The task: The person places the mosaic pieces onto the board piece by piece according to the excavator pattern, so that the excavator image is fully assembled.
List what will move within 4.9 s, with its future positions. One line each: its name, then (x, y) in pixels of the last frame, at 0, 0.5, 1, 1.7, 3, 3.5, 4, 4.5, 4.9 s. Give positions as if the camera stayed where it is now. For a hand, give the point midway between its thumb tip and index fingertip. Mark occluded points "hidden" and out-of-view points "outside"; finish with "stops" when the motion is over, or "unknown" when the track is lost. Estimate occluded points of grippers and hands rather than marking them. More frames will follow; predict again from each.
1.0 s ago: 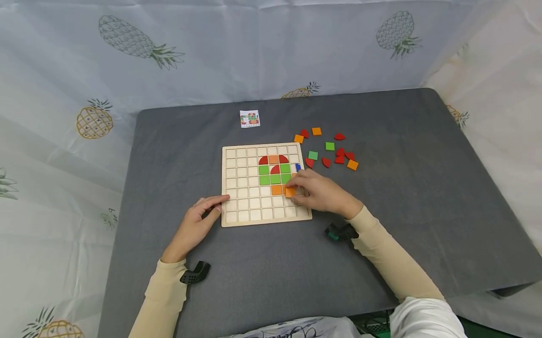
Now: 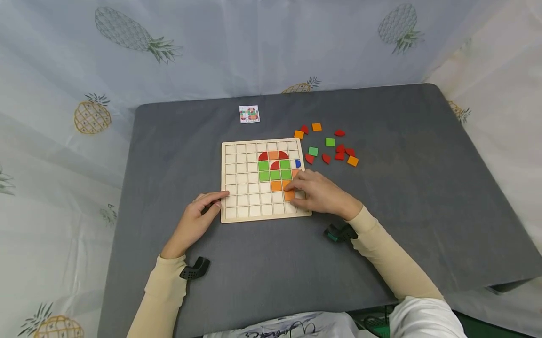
orange square tile: (353, 161) (353, 161) (353, 161) (353, 161) (348, 158) (324, 154) (293, 174) (279, 193) (277, 195)
right hand: (288, 199) (293, 190) (293, 196) (302, 184) (350, 156) (325, 155) (290, 176) (275, 195) (274, 197)

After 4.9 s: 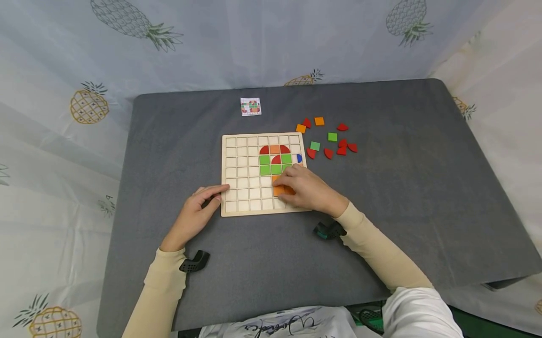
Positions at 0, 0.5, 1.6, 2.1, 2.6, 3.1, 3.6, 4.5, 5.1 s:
red quarter-circle tile: (329, 153) (329, 153) hidden hidden (328, 152) (330, 152) (314, 156) (300, 176) (300, 178)
right hand: (275, 193) (276, 196) (310, 157) (324, 151) (329, 153) (331, 153) (314, 158) (303, 176) (303, 181)

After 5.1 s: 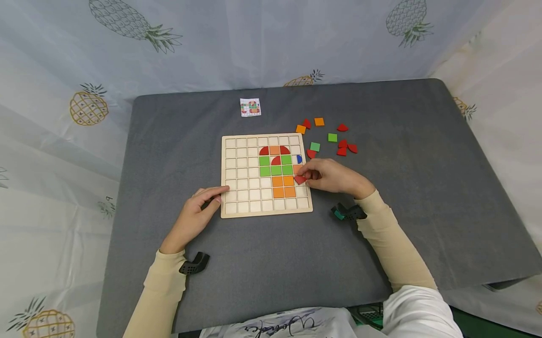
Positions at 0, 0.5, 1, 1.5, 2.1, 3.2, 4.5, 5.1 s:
red quarter-circle tile: (312, 154) (312, 154) (312, 154) (312, 154) (312, 154) (321, 156) (301, 189) (300, 191)
right hand: (303, 182) (299, 184) (299, 183) (310, 157) (314, 154) (317, 160) (303, 189) (302, 190)

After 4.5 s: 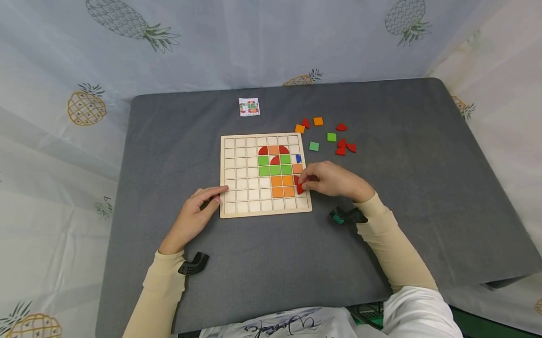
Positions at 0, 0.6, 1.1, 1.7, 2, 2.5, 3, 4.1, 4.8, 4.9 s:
red quarter-circle tile: (351, 147) (351, 147) (351, 147) (351, 147) (351, 147) (351, 147) (349, 147) (301, 139) (268, 164) (266, 167)
right hand: (302, 189) (301, 190) (302, 190) (313, 161) (340, 141) (356, 140) (352, 148) (304, 138) (269, 164) (267, 167)

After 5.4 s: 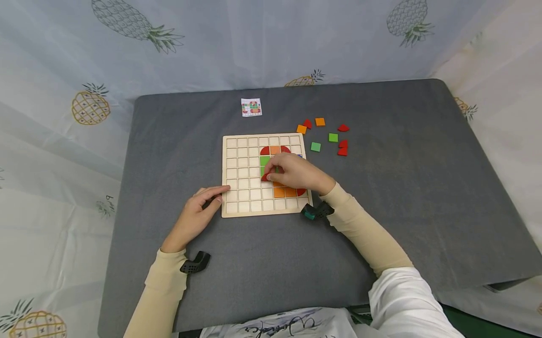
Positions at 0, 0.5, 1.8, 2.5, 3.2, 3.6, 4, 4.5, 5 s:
red quarter-circle tile: (343, 144) (343, 144) (342, 142) (306, 146) (270, 186) (266, 191) stops
right hand: (266, 178) (265, 183) (342, 144) (303, 149) (266, 190) (262, 194) (263, 194) (262, 195) (297, 149)

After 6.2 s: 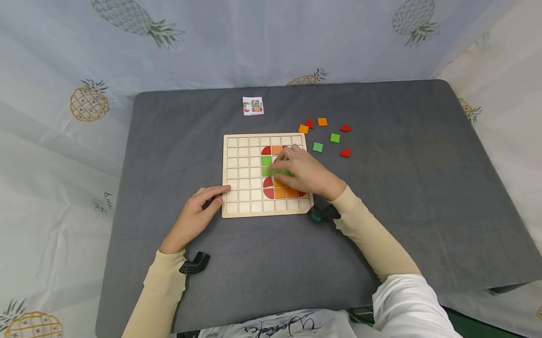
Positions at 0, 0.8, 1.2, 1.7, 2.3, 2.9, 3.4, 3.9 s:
orange square tile: (323, 122) (323, 122) (323, 122) (323, 122) (323, 122) (321, 124) (304, 116) (261, 145)
right hand: (273, 175) (266, 185) (266, 184) (323, 132) (339, 126) (322, 123) (303, 114) (262, 144)

